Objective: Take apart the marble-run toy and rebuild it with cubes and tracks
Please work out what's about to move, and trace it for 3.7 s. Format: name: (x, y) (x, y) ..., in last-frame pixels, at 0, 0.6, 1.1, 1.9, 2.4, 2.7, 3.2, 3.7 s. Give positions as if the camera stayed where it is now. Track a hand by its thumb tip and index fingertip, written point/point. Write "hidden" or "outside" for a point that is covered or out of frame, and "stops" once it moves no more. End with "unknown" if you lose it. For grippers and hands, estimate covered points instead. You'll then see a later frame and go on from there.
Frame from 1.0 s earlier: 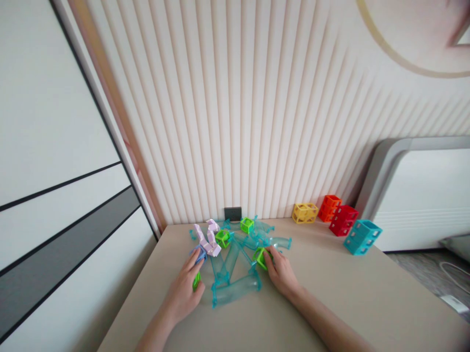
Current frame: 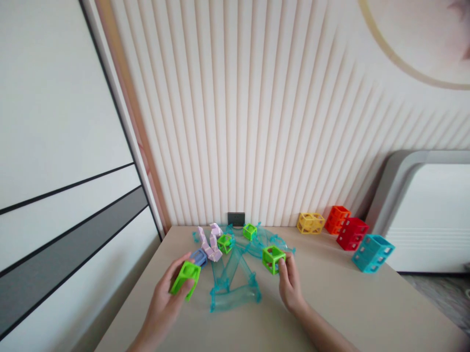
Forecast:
green cube block: (187, 280) (227, 219) (236, 229) (233, 223) (229, 221) (230, 222) (229, 221) (235, 223)
green cube block: (273, 259) (253, 224) (253, 236) (252, 227) stops
left hand: (192, 275)/(191, 256) (221, 208)/(226, 204) (228, 213)/(238, 214) (236, 217)/(237, 216) (235, 215)/(234, 214) (234, 215)/(237, 216) (235, 217)/(235, 213) (249, 232)/(243, 219)
right hand: (279, 259)/(274, 258) (257, 221)/(256, 215) (251, 230)/(246, 225) (256, 232)/(246, 218) (252, 230)/(253, 207) (259, 231)/(245, 222) (252, 236)/(245, 223) (250, 234)/(246, 213)

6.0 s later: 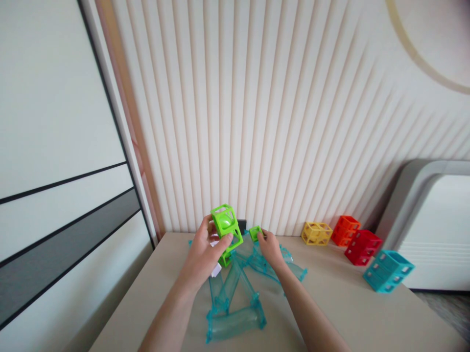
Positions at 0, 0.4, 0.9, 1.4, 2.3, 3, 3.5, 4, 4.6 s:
green cube block: (227, 221) (228, 222) (230, 223) (232, 225) (229, 231) (231, 275) (235, 279) (233, 275) (226, 273)
green cube block: (235, 241) (236, 241) (237, 243) (238, 244) (232, 251) (231, 300) (238, 305) (236, 304) (222, 302)
green cube block: (256, 234) (261, 235) (262, 234) (262, 236) (262, 233) (253, 286) (261, 283) (262, 286) (246, 299)
right hand: (259, 232)/(254, 235) (266, 230)/(262, 223) (262, 228)/(260, 226) (263, 227)/(264, 230) (266, 232)/(261, 223) (248, 300)/(261, 268) (259, 290)/(263, 262) (256, 302)/(262, 265) (245, 316)/(247, 280)

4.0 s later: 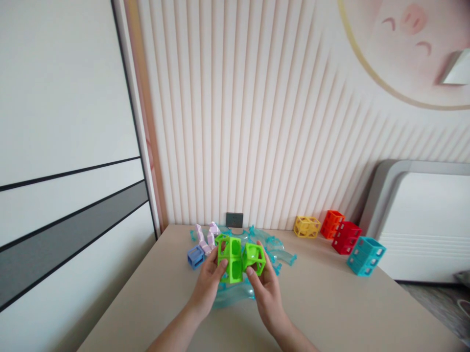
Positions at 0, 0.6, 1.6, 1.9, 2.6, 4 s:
green cube block: (231, 249) (224, 247) (195, 240) (187, 238) (191, 238) (214, 244)
green cube block: (232, 271) (221, 269) (198, 256) (191, 252) (193, 252) (213, 262)
green cube block: (254, 258) (241, 269) (214, 249) (206, 244) (210, 245) (231, 262)
green cube block: (221, 241) (221, 241) (221, 241) (221, 241) hidden (250, 243)
left hand: (226, 257)/(228, 243) (226, 259)/(215, 237) (205, 246)/(190, 233) (197, 240)/(181, 232) (201, 241)/(185, 233) (222, 257)/(212, 236)
right hand: (249, 268)/(255, 243) (240, 282)/(242, 255) (247, 271)/(242, 254) (241, 265)/(233, 259) (220, 245)/(220, 240) (256, 239)/(252, 240)

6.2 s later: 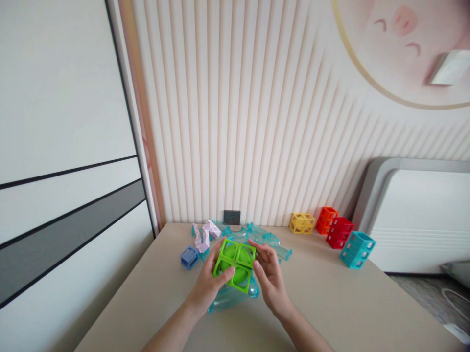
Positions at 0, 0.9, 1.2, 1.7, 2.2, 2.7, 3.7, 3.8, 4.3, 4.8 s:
green cube block: (229, 251) (224, 256) (224, 257) (225, 258) (223, 259) (223, 263) (232, 282) (234, 284) (246, 271) (249, 280)
green cube block: (223, 271) (224, 278) (225, 278) (226, 279) (225, 278) (224, 275) (222, 269) (221, 272) (229, 265) (231, 285)
green cube block: (241, 278) (242, 279) (244, 278) (243, 279) (242, 278) (238, 268) (231, 251) (230, 251) (234, 245) (228, 259)
left hand: (233, 266)/(226, 240) (231, 260)/(230, 249) (232, 260)/(231, 249) (240, 270)/(235, 253) (238, 273)/(229, 248) (238, 277)/(229, 254) (227, 270)/(231, 262) (226, 272)/(233, 265) (238, 282)/(232, 255) (243, 294)/(228, 250)
right hand: (257, 262)/(257, 249) (248, 268)/(244, 247) (250, 268)/(245, 248) (249, 267)/(248, 242) (246, 270)/(245, 247) (247, 276)/(246, 250) (250, 272)/(243, 250) (247, 272)/(241, 251) (258, 257)/(245, 248) (256, 257)/(241, 250)

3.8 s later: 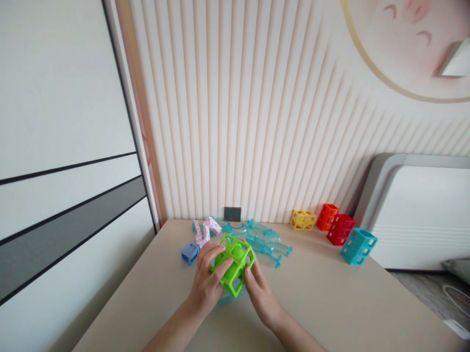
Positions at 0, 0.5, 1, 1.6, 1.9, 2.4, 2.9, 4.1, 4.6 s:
green cube block: (234, 280) (246, 267) (249, 276) (249, 281) (249, 280) (250, 281) (249, 281) (229, 256) (265, 232)
green cube block: (221, 267) (229, 261) (231, 280) (231, 282) (231, 282) (232, 283) (232, 285) (222, 266) (260, 237)
green cube block: (230, 246) (234, 241) (228, 255) (230, 257) (230, 257) (230, 258) (230, 259) hidden hidden
green cube block: (245, 256) (249, 245) (245, 253) (246, 256) (246, 256) (248, 257) (248, 258) (243, 241) (277, 223)
left hand: (226, 267)/(233, 261) (238, 278)/(231, 251) (243, 288)/(228, 246) (241, 292)/(231, 246) (240, 289)/(233, 248) (239, 288)/(234, 250) (239, 285)/(233, 249) (231, 263)/(222, 247) (235, 270)/(237, 250)
right hand: (247, 268)/(241, 247) (258, 253)/(245, 244) (256, 253)/(242, 246) (253, 255)/(244, 251) (246, 258)/(241, 249) (239, 264)/(239, 255) (240, 263)/(239, 253) (233, 272)/(255, 237) (262, 240)/(289, 221)

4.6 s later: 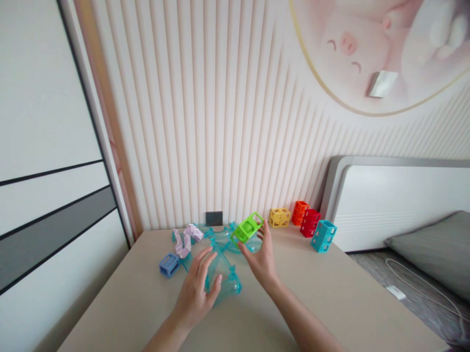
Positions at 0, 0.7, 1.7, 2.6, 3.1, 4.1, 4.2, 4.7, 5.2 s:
green cube block: (244, 233) (284, 228) stops
green cube block: (239, 238) (283, 234) stops
green cube block: (254, 223) (292, 226) stops
blue cube block: (169, 265) (169, 265) (169, 265) (173, 262) (166, 265) (169, 254) (178, 259) (205, 271) (300, 258)
left hand: (215, 274)/(217, 254) (218, 278)/(222, 271) (182, 252)/(185, 247) (170, 267)/(179, 253) (167, 269)/(171, 260) (180, 253)/(171, 250) (188, 259)/(180, 251) (200, 266)/(206, 251) (214, 284)/(223, 266)
right hand: (241, 241)/(264, 219) (280, 230)/(298, 222) (275, 238)/(285, 223) (258, 249)/(254, 244) (257, 250)/(253, 245) (258, 247)/(253, 240) (256, 248)/(251, 240) (236, 279)/(229, 262) (296, 263)/(299, 256)

